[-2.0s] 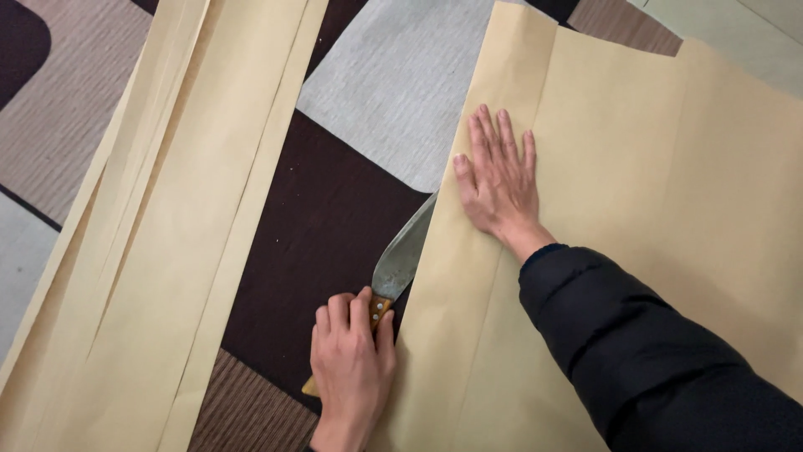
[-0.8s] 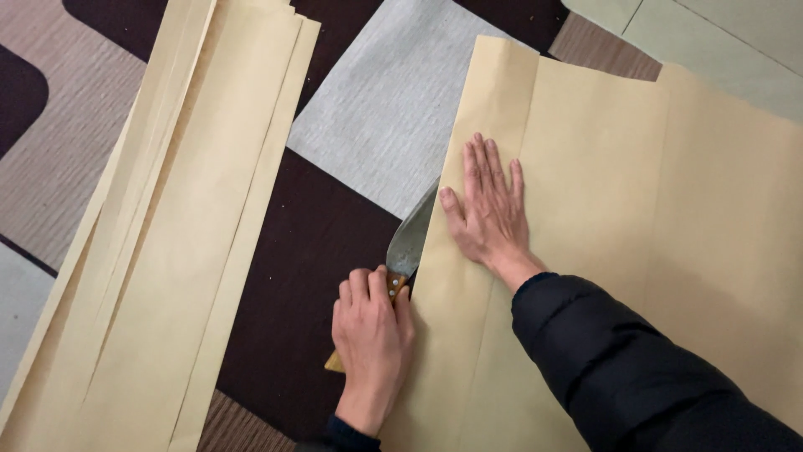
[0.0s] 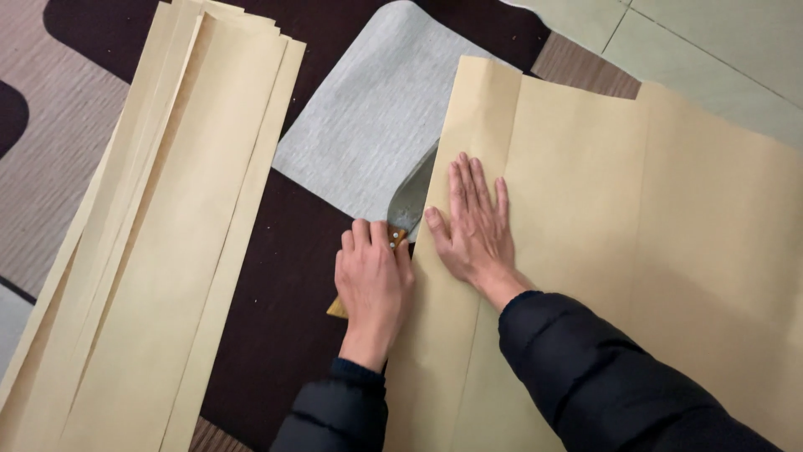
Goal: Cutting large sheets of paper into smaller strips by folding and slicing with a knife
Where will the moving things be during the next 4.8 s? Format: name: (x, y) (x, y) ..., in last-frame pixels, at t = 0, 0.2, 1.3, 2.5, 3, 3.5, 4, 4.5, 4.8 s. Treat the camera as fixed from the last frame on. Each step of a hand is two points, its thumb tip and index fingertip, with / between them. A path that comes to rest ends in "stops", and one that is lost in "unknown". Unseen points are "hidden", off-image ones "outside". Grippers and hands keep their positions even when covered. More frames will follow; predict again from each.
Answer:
wooden-handled knife: (406, 208) (408, 193) (417, 133) (330, 313) (338, 290) stops
narrow tan paper strip: (442, 314) (442, 314) (442, 314) (442, 314) (442, 314) (446, 297) (444, 290) (436, 280) (443, 282)
left hand: (409, 249)/(386, 231) (410, 233)/(388, 218) (419, 167)/(399, 154) (348, 369)/(303, 329) outside outside/(396, 438) outside outside/(357, 441) outside/(414, 450)
right hand: (429, 212)/(454, 165) (428, 211)/(452, 166) (429, 213)/(447, 165) (442, 251)/(452, 229) (476, 361)/(481, 332) (470, 354)/(475, 321) (460, 355)/(469, 318) (465, 357)/(469, 322) (458, 381)/(464, 337)

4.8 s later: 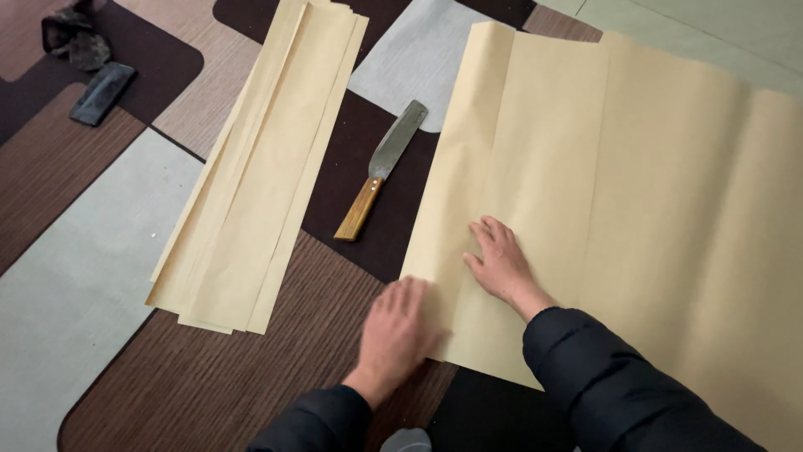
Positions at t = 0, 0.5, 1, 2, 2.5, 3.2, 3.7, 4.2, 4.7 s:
wooden-handled knife: (380, 168) (380, 168) (380, 168) (380, 168) (380, 168) (380, 168) (380, 168) (374, 165) (344, 181)
narrow tan paper strip: (458, 178) (455, 182) (423, 176) (326, 207) (291, 209) (292, 199) (286, 158) (279, 169) (279, 169)
long rectangular tan paper sheet: (524, 198) (524, 198) (524, 198) (524, 198) (524, 198) (524, 198) (524, 198) (499, 189) (486, 197)
left hand: (441, 334)/(427, 280) (414, 325)/(417, 270) (384, 291)/(393, 272) (273, 381)/(274, 372) (259, 386)/(255, 368) (247, 355)/(249, 351) (235, 276)/(225, 273) (363, 235)/(353, 195) (331, 252)/(328, 219)
right hand: (468, 257)/(475, 228) (462, 249)/(476, 221) (450, 221)/(464, 213) (346, 190)/(349, 196) (312, 149)/(325, 95) (320, 201)/(338, 170) (359, 226)/(364, 199) (466, 248)/(465, 223) (466, 291)/(466, 252)

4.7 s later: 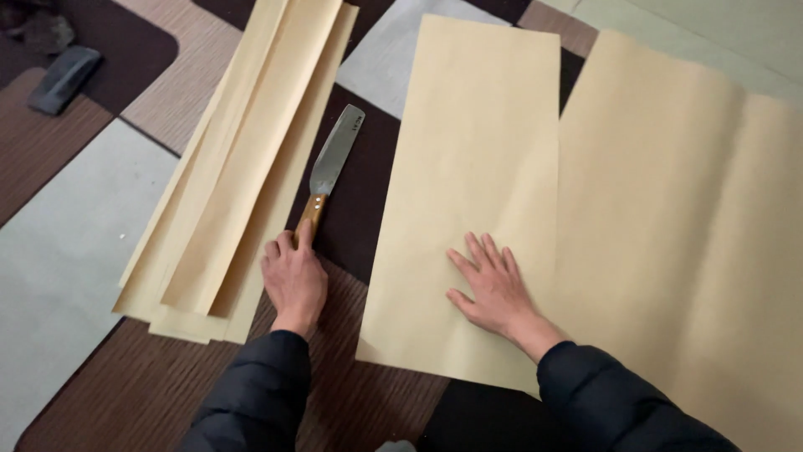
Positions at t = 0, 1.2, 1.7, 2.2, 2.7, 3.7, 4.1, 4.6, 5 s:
wooden-handled knife: (322, 182) (324, 198) stops
long rectangular tan paper sheet: (472, 195) (473, 202) (490, 204) (481, 214) (480, 222) (478, 227) (479, 228) (477, 222) (480, 218)
left hand: (312, 256)/(308, 222) (389, 303)/(385, 274) (432, 327)/(441, 285) (410, 346)/(420, 299) (405, 345)/(417, 298) (406, 352)/(417, 301) (406, 352)/(417, 301) (403, 354)/(412, 304) (398, 362)/(408, 315)
right hand: (450, 293)/(451, 253) (437, 298)/(449, 258) (442, 268)/(456, 280) (449, 280)/(461, 285) (457, 291)/(469, 297) (459, 291)/(472, 299) (458, 293)/(471, 299) (450, 292)/(466, 300) (440, 297)/(435, 279)

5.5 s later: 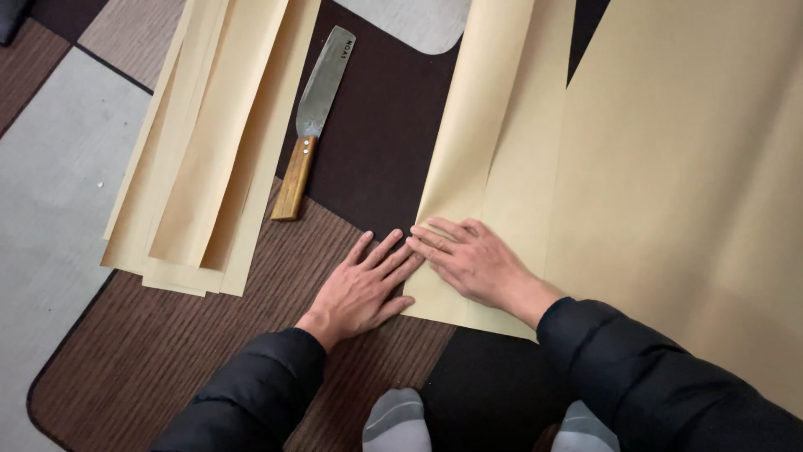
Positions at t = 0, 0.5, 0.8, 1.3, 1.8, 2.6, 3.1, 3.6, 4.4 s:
long rectangular tan paper sheet: (502, 136) (499, 134) (506, 137) (502, 147) (500, 152) (500, 150) (496, 149) (497, 145) (490, 144)
left hand: (411, 302)/(419, 254) (410, 303)/(420, 255) (408, 308)/(420, 260) (405, 306)/(419, 263) (387, 301)/(425, 268) (404, 262)/(422, 230) (401, 264)/(420, 228) (403, 262)/(423, 229) (399, 267)/(411, 226)
right hand: (432, 260)/(410, 241) (433, 212)/(418, 188) (432, 265)/(414, 238) (434, 213)/(424, 178) (424, 225)/(425, 177) (428, 221)/(417, 188) (432, 185)/(418, 159) (432, 143)/(430, 112) (431, 118)/(431, 86)

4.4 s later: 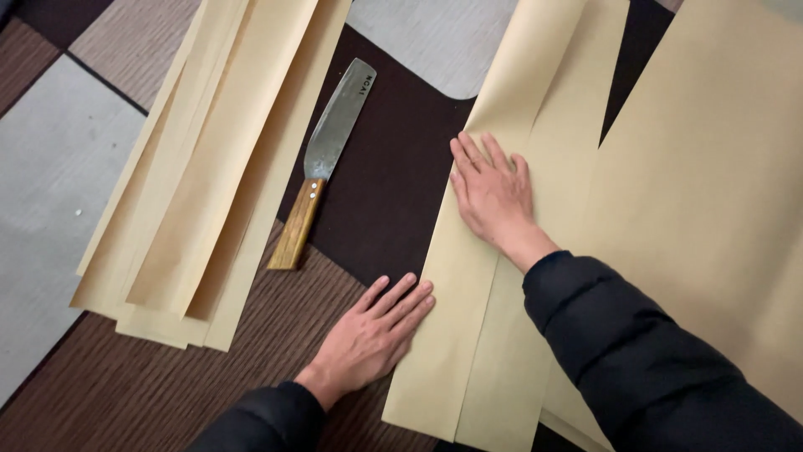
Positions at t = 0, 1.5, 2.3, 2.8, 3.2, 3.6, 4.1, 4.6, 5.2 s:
long rectangular tan paper sheet: (518, 213) (516, 188) (511, 187) (512, 181) (512, 177) (513, 180) (508, 204) stops
left hand: (414, 336)/(430, 293) (454, 223)/(456, 175) (456, 224)/(457, 176) (455, 222)/(457, 176) (453, 227)/(455, 181) (452, 225)/(455, 181) (451, 228)/(453, 182) (449, 235)/(450, 193) (413, 355)/(417, 309)
right hand: (456, 176)/(457, 142) (478, 84)/(481, 53) (474, 84)/(484, 52) (488, 39)/(496, 9) (494, 18)/outside (490, 20)/outside (448, 117)/(464, 74) (421, 187)/(444, 150) (430, 183)/(448, 136)

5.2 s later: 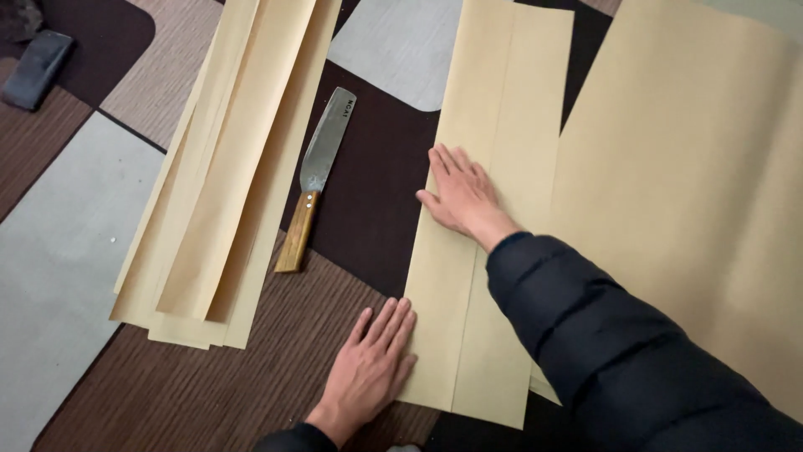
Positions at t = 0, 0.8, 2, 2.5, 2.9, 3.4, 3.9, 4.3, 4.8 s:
wooden-handled knife: (314, 178) (314, 178) (357, 340) (395, 405) (381, 400) (377, 393) stops
long rectangular tan paper sheet: (487, 201) (510, 157) (500, 167) stops
black remote control: hidden hidden hidden hidden hidden outside outside (79, 304) (93, 313)
left hand: (413, 358)/(413, 312) (409, 346)/(412, 306) (352, 372)/(333, 360) (382, 442)/(369, 412) (382, 435)/(358, 408) (21, 415)/outside outside (113, 296)/(57, 270) (107, 312)/(110, 298)
right hand: (421, 194)/(435, 150) (448, 253)/(452, 213) (441, 251)/(446, 211) (442, 254)/(448, 212) (432, 256)/(441, 212) (451, 254)/(460, 209) (472, 246)/(475, 204) (452, 254)/(465, 210) (439, 266)/(452, 217)

